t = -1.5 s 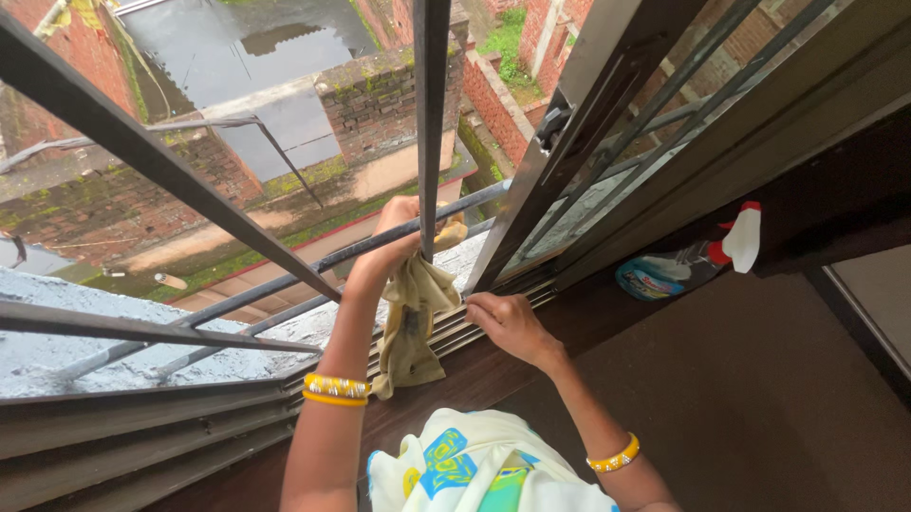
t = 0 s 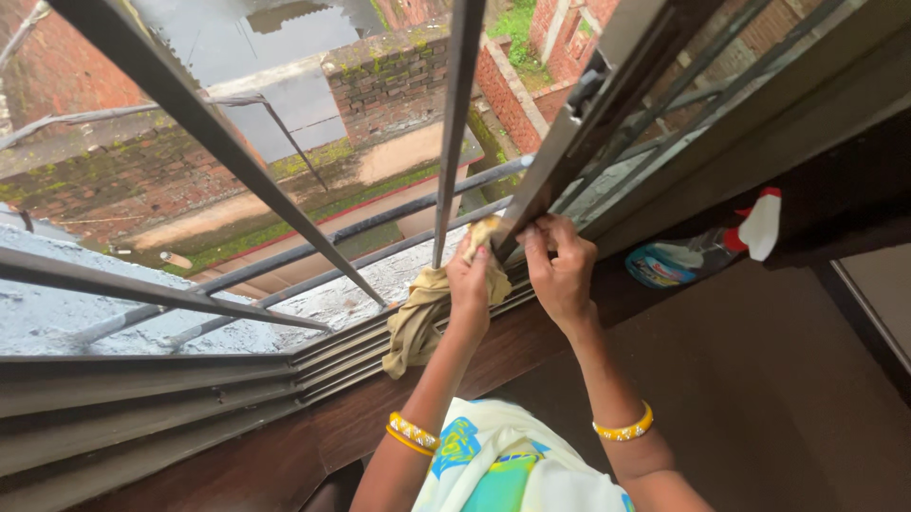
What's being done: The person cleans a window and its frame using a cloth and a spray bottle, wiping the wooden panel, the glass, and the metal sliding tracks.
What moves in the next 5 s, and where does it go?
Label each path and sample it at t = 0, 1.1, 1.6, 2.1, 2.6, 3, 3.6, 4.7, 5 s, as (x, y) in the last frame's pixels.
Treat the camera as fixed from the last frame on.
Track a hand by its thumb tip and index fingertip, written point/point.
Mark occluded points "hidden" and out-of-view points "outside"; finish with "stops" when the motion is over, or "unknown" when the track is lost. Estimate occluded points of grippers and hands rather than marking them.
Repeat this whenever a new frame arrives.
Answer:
beige cleaning cloth: (430, 306) (428, 304) (425, 310) (424, 308) (422, 303) (439, 313) (428, 310) (439, 375) (422, 399)
left hand: (485, 246)/(481, 225) (473, 250)/(478, 266) (477, 259)/(480, 266) (458, 278)/(468, 290) (440, 271)/(448, 263) (432, 260)/(442, 269) (452, 326)/(451, 320) (420, 349)/(423, 340) (422, 369)/(427, 365)
right hand: (530, 226)/(534, 221) (540, 227)/(547, 227) (537, 233)/(545, 234) (543, 230)/(548, 227) (543, 235)/(547, 235) (536, 234)/(544, 239) (519, 254)/(521, 260) (469, 334)/(464, 338) (449, 396)/(431, 390)

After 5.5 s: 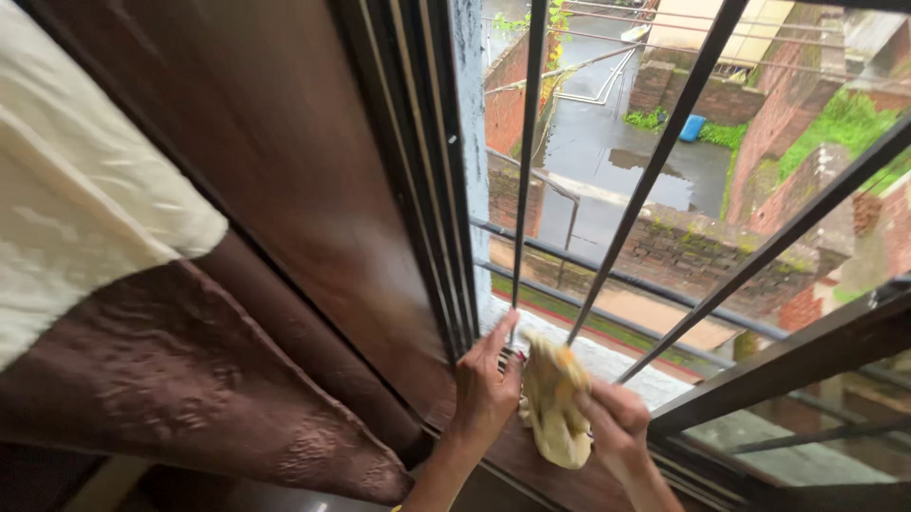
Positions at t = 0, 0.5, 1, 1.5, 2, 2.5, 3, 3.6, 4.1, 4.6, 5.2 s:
beige cleaning cloth: (555, 401) (455, 279) (451, 235) (457, 244) (459, 243) (444, 228) (442, 268) (450, 199) (460, 230) (414, 129) (443, 189)
left hand: (516, 352)/(516, 314) (362, 255)/(384, 212) (391, 250)/(389, 204) (379, 248)/(384, 201) (381, 245)/(387, 198) (381, 251)/(380, 204) (382, 245)/(380, 199) (382, 268)/(381, 224) (387, 257)/(377, 213) (387, 275)/(372, 232) (396, 241)/(377, 192)
right hand: (580, 401)/(571, 383) (452, 155)/(446, 133) (437, 159)/(424, 120) (445, 139)/(441, 127) (441, 139)/(427, 108) (454, 150)/(441, 123) (425, 210)/(416, 178) (433, 70)/(429, 14) (425, 132)/(418, 81) outside (395, 72)/(381, 25)

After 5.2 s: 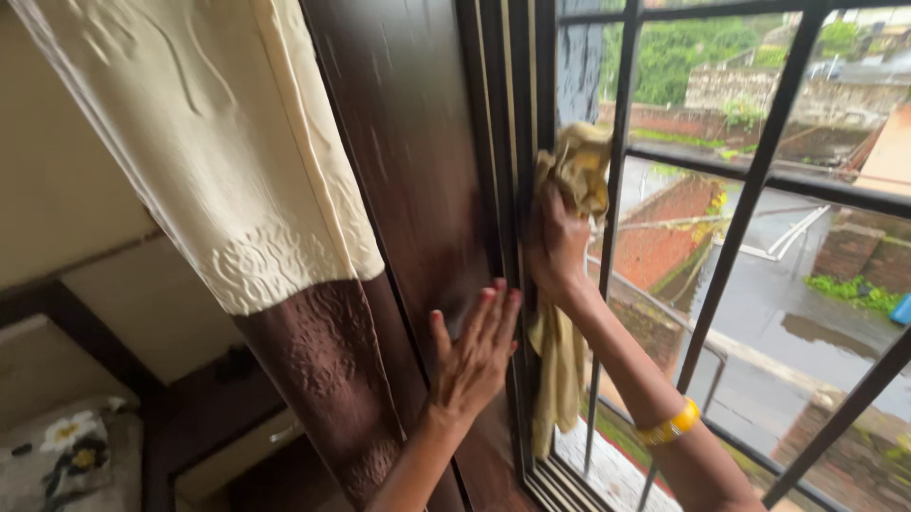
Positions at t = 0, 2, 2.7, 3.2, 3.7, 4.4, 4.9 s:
beige cleaning cloth: (565, 292) (545, 204) hidden hidden (530, 229) (546, 247) (529, 235)
left hand: (515, 329)/(511, 284) (479, 186)/(465, 98) (474, 186)/(466, 121) (462, 165)/(466, 116) (479, 178)/(449, 120) (501, 192)/(470, 87) (511, 176)/(452, 70)
right hand: (547, 201)/(544, 171) outside unknown

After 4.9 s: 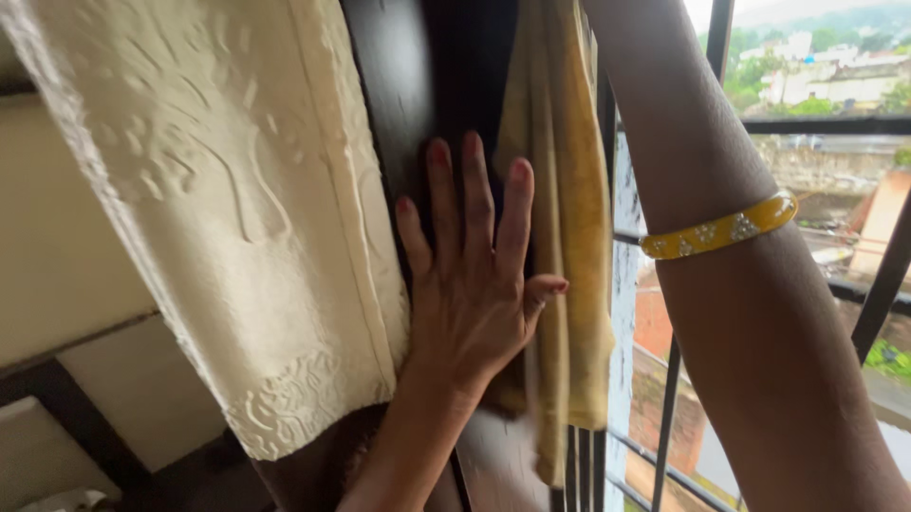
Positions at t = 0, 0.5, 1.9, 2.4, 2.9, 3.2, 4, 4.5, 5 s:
beige cleaning cloth: (578, 327) (559, 314) (586, 456) outside outside (577, 502) outside outside outside
left hand: (574, 275)/(518, 166) (566, 265)/(502, 164) (485, 299)/(478, 291) (525, 390)/(521, 353) (531, 389)/(532, 357) (525, 392)/(526, 357) (529, 383)/(525, 347) stops

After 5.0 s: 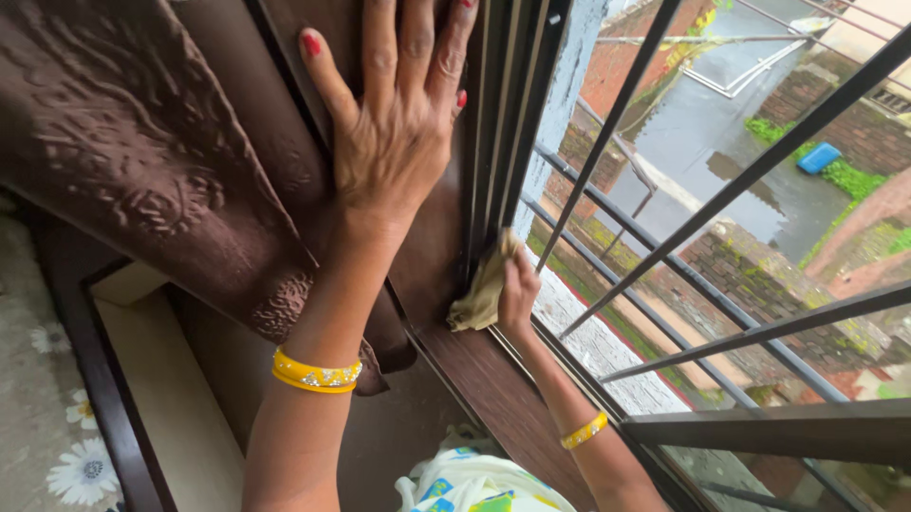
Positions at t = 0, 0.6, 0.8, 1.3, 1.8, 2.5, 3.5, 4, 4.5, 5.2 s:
beige cleaning cloth: (487, 284) (497, 252) (494, 254) (497, 263) (501, 288) (482, 300) (482, 296) (481, 298) (503, 308) (498, 292)
left hand: (452, 94)/(454, 18) (460, 100)/(456, 12) (458, 101)/(452, 12) (458, 98)/(458, 21) (466, 102)/(469, 8) (449, 75)/outside (465, 188)/(478, 155) stops
right hand: (511, 259)/(514, 238) (507, 207)/(524, 182) (504, 212)/(521, 188) (502, 238)/(511, 212) (529, 261)/(533, 238) (499, 271)/(495, 266) (503, 262)/(496, 245) (495, 269)/(494, 252) (531, 338)/(524, 324) (486, 272)/(492, 251)

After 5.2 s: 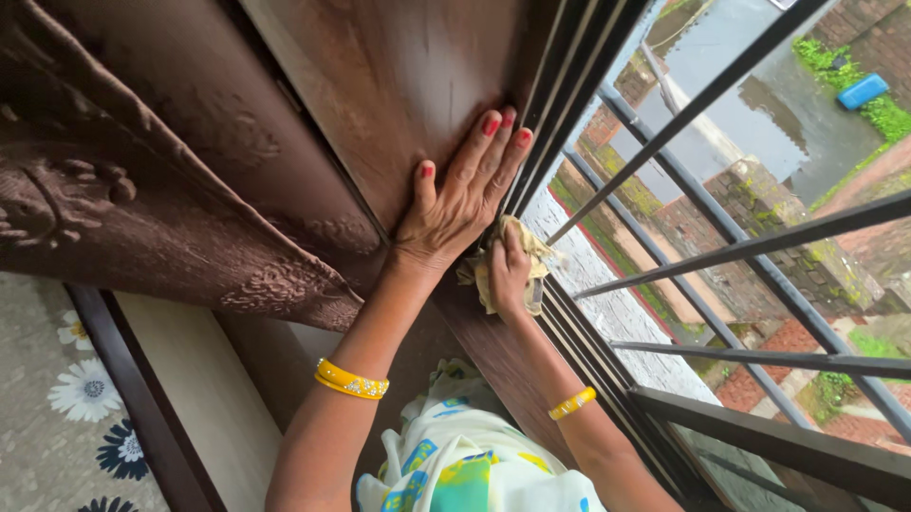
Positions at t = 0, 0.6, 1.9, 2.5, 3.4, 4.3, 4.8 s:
beige cleaning cloth: (510, 263) (494, 274) (526, 304) (487, 298) (492, 291) (498, 224) (478, 261)
left hand: (501, 174)/(518, 135) (502, 175)/(519, 134) (491, 170)/(512, 135) (497, 173)/(506, 138) (481, 167)/(491, 131) (492, 179)/(500, 129) (492, 176)/(513, 130)
right hand: (499, 241)/(507, 218) (502, 238)/(493, 224) (577, 301)/(557, 270) (482, 252)/(492, 223) (475, 258)/(478, 236) (528, 148)/(543, 101) (502, 217)/(505, 179)

